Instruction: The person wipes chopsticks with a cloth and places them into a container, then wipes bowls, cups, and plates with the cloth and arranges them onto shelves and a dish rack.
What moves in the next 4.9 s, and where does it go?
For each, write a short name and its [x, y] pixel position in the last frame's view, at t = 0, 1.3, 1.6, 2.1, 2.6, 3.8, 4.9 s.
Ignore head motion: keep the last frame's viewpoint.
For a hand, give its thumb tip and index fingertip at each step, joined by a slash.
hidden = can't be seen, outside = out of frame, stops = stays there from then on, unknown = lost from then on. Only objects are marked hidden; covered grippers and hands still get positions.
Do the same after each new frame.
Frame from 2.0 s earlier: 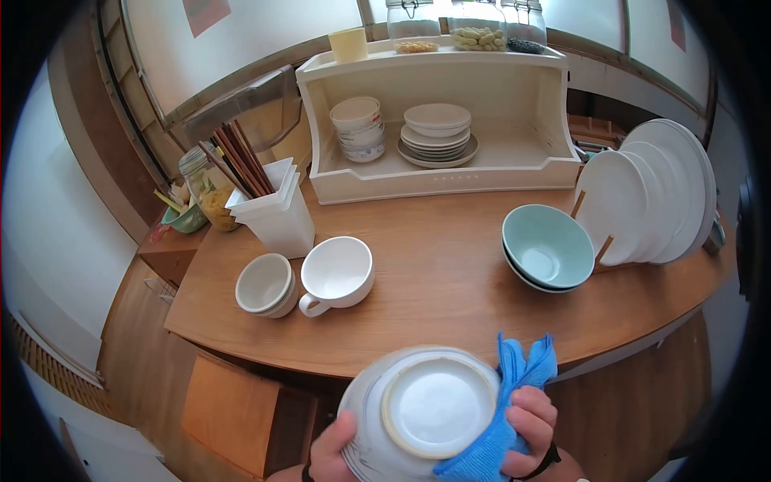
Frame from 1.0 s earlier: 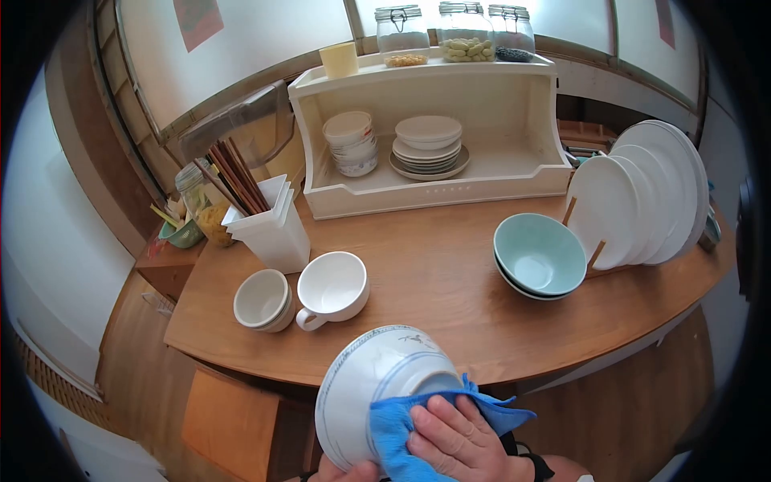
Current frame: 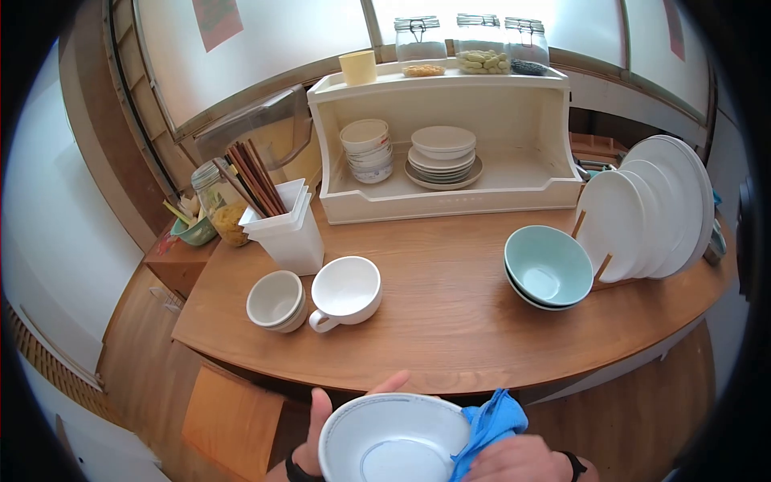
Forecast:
white bowl with blue pattern: [395, 448] [415, 406] [415, 404] [421, 392] [449, 319] [448, 305] [450, 306]
blue cloth: [489, 429] [438, 393] [433, 433] [556, 357] [596, 358] [582, 328] [534, 344]
left hand: [328, 388]/[408, 381] [372, 440]/[374, 375] [345, 433]/[363, 371] [358, 399]/[382, 376] [403, 303]/[435, 290] [412, 314]/[419, 299] [412, 365]/[393, 324]
right hand: outside [416, 397]/[405, 376] [407, 447]/[394, 425] [542, 359]/[574, 331] [579, 369]/[613, 344] [619, 350]/[605, 316] [573, 261]/[570, 256]

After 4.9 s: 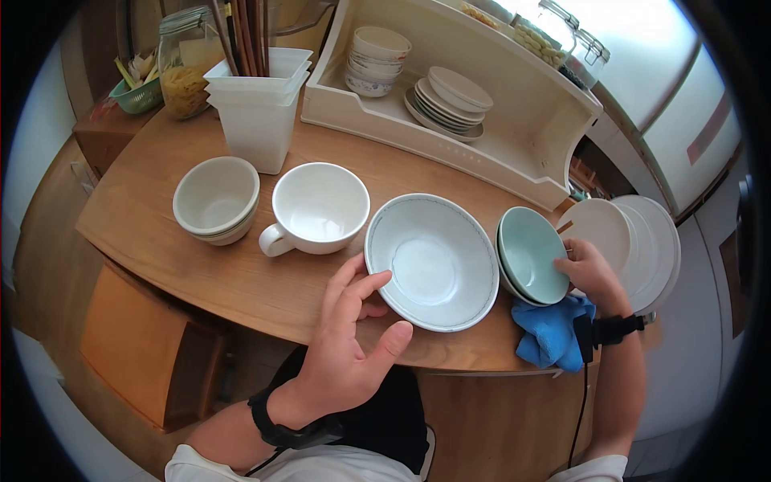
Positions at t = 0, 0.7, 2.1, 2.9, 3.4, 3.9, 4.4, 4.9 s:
white bowl with blue pattern: [431, 263] [418, 265] [423, 291] stops
stack of teal bowls: [531, 255] [477, 237] [445, 250] [430, 273] stops
white cup with handle: [320, 208] [320, 208] [320, 208] [299, 212] [358, 152] [607, 185] [564, 235] [497, 225]
stack of small cream bowls: [217, 200] [217, 200] [217, 200] [222, 196] [220, 191] [486, 234] [472, 253] [445, 254]
left hand: [406, 333]/[386, 272] [398, 326]/[385, 266] [396, 329]/[377, 260] [243, 236]/[213, 157] [250, 234]/[208, 144] [497, 283]/[501, 186] [484, 294]/[487, 206] [425, 297]/[430, 176]
right hand: [558, 264]/[553, 257] [520, 226]/[508, 211] [490, 244]/[489, 219] [307, 250]/[296, 185] [404, 191]/[397, 137] [594, 220]/[602, 142] [579, 280]/[584, 185] [511, 267]/[510, 175]

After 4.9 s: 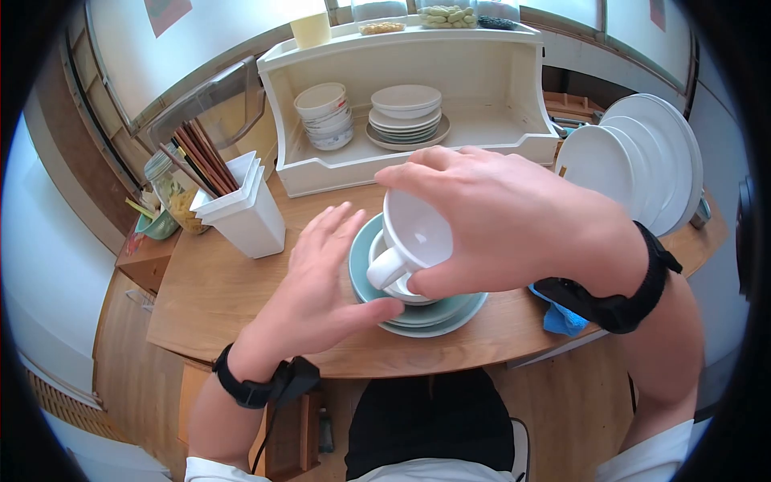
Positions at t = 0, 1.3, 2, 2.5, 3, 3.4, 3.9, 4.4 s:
white bowl with blue pattern: [424, 304] [428, 295] [470, 195] [493, 122] stops
stack of teal bowls: [412, 280] [420, 277] [464, 176] [488, 110] stops
white cup with handle: [420, 231] [421, 241] [468, 133] [487, 82] [491, 94] [486, 99] [488, 98] [487, 93]
stack of small cream bowls: [398, 272] [421, 282] [466, 172] [490, 105] [491, 112] [488, 116] [486, 113] [487, 107]
left hand: [393, 315]/[360, 215] [360, 279]/[380, 275] [413, 165]/[433, 179] [460, 98]/[468, 110] [469, 103]/[478, 112] [468, 110]/[477, 118] [469, 106]/[477, 116] [475, 98]/[464, 104]
right hand: [438, 267]/[412, 181] [480, 241]/[473, 249] [519, 137]/[513, 166] [508, 86]/[515, 103] [510, 96]/[513, 108] [498, 92]/[508, 110] [500, 78]/[508, 102] [510, 73]/[518, 81]

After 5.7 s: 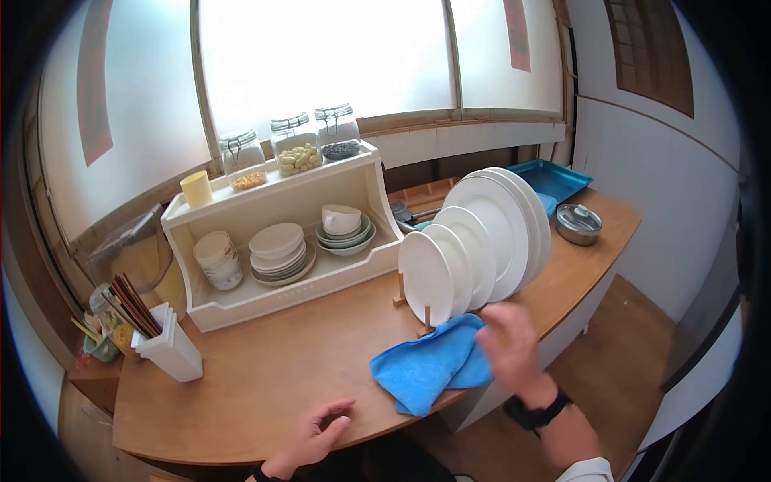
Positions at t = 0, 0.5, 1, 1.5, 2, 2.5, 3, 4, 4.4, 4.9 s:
blue cloth: [434, 361] [434, 361] [434, 361] [434, 361] [440, 358] [233, 327] [361, 419] [290, 389] [247, 410] [269, 448]
large white plate: [508, 229] [507, 227] [512, 225] [565, 175] [626, 271] [422, 365] [323, 370] [365, 357] [314, 360] [290, 352]
left hand: [348, 422]/[353, 404] [338, 410]/[344, 400] [336, 416]/[340, 404] [342, 420]/[343, 405] [440, 374]/[429, 357] [258, 377]/[254, 349] [317, 454]/[334, 425] [281, 423]/[259, 387] [237, 417]/[234, 391] [252, 427]/[224, 408]
right hand: [482, 334]/[492, 309] [543, 230]/[543, 227] [542, 229]/[541, 225] [609, 186]/[615, 183] [654, 358]/[708, 316] [511, 365]/[502, 348] [416, 367]/[390, 368] [477, 390]/[451, 360] [408, 442]/[406, 390] [378, 402]/[359, 383]

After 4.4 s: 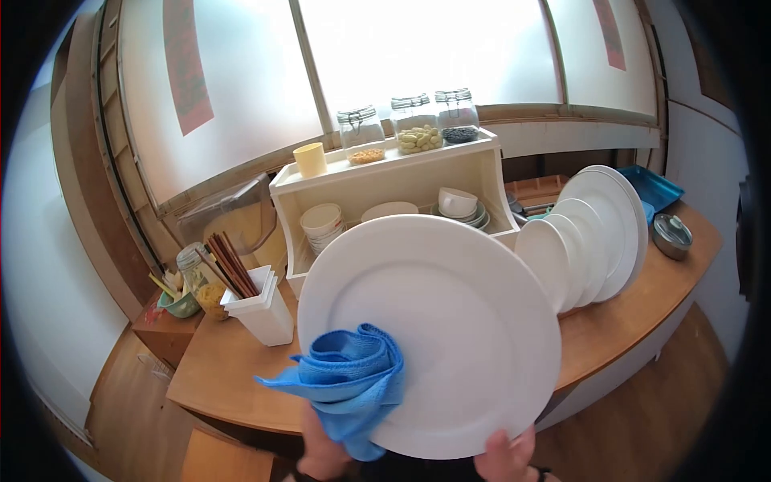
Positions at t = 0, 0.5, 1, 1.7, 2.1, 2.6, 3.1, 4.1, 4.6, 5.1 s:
blue cloth: [345, 381] [352, 423] [333, 415] [370, 430] [330, 413] [339, 403] [340, 388] [393, 345] [368, 338] [309, 377]
large white plate: [429, 336] [399, 325] [403, 338] [396, 335] [408, 372] [402, 346] [418, 348] [413, 376] [446, 361] [437, 362]
left hand: [339, 386]/[339, 358] [349, 399]/[322, 376] [323, 416]/[329, 388] [264, 395]/[294, 378] [285, 404]/[312, 392] [292, 405]/[318, 386] [324, 400]/[331, 373] [380, 360]/[364, 308] [354, 366]/[339, 330] [317, 400]/[316, 376]
right hand: [518, 427]/[518, 375] [497, 382]/[474, 363] [510, 373]/[487, 348] [495, 383]/[478, 357] [512, 374]/[492, 351] [474, 421]/[474, 378] [511, 401]/[484, 370] [480, 423]/[465, 394] [540, 396]/[524, 372] unknown

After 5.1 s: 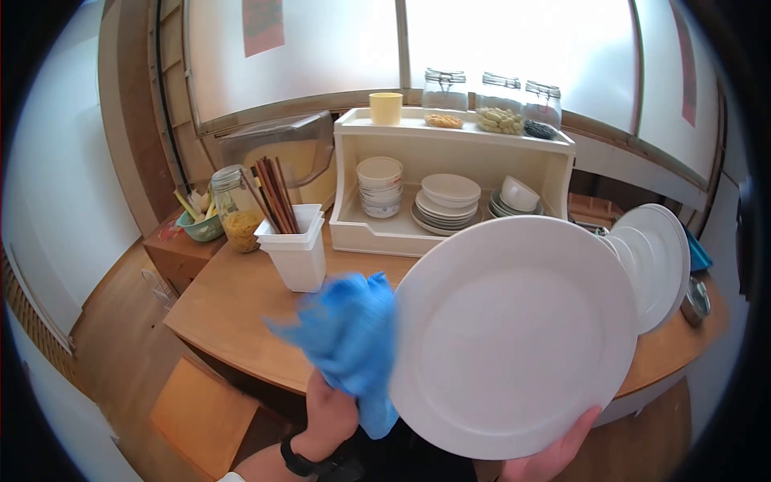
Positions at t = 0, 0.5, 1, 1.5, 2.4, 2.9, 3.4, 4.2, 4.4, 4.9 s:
blue cloth: [349, 340] [328, 416] [328, 334] [306, 342] [313, 295] [508, 402] [434, 424] [330, 338] [389, 354] [408, 360]
large white plate: [486, 353] [477, 352] [483, 366] [467, 358] [480, 359] [481, 347] [539, 327] [589, 365] [644, 364] hidden
left hand: [353, 368]/[355, 339] [399, 452]/[406, 427] [376, 420]/[373, 370] [350, 414]/[356, 361] [374, 367]/[359, 326] [441, 408]/[479, 389] [421, 439]/[433, 419] [324, 350]/[349, 323] [378, 369]/[374, 342] [411, 384]/[398, 357]

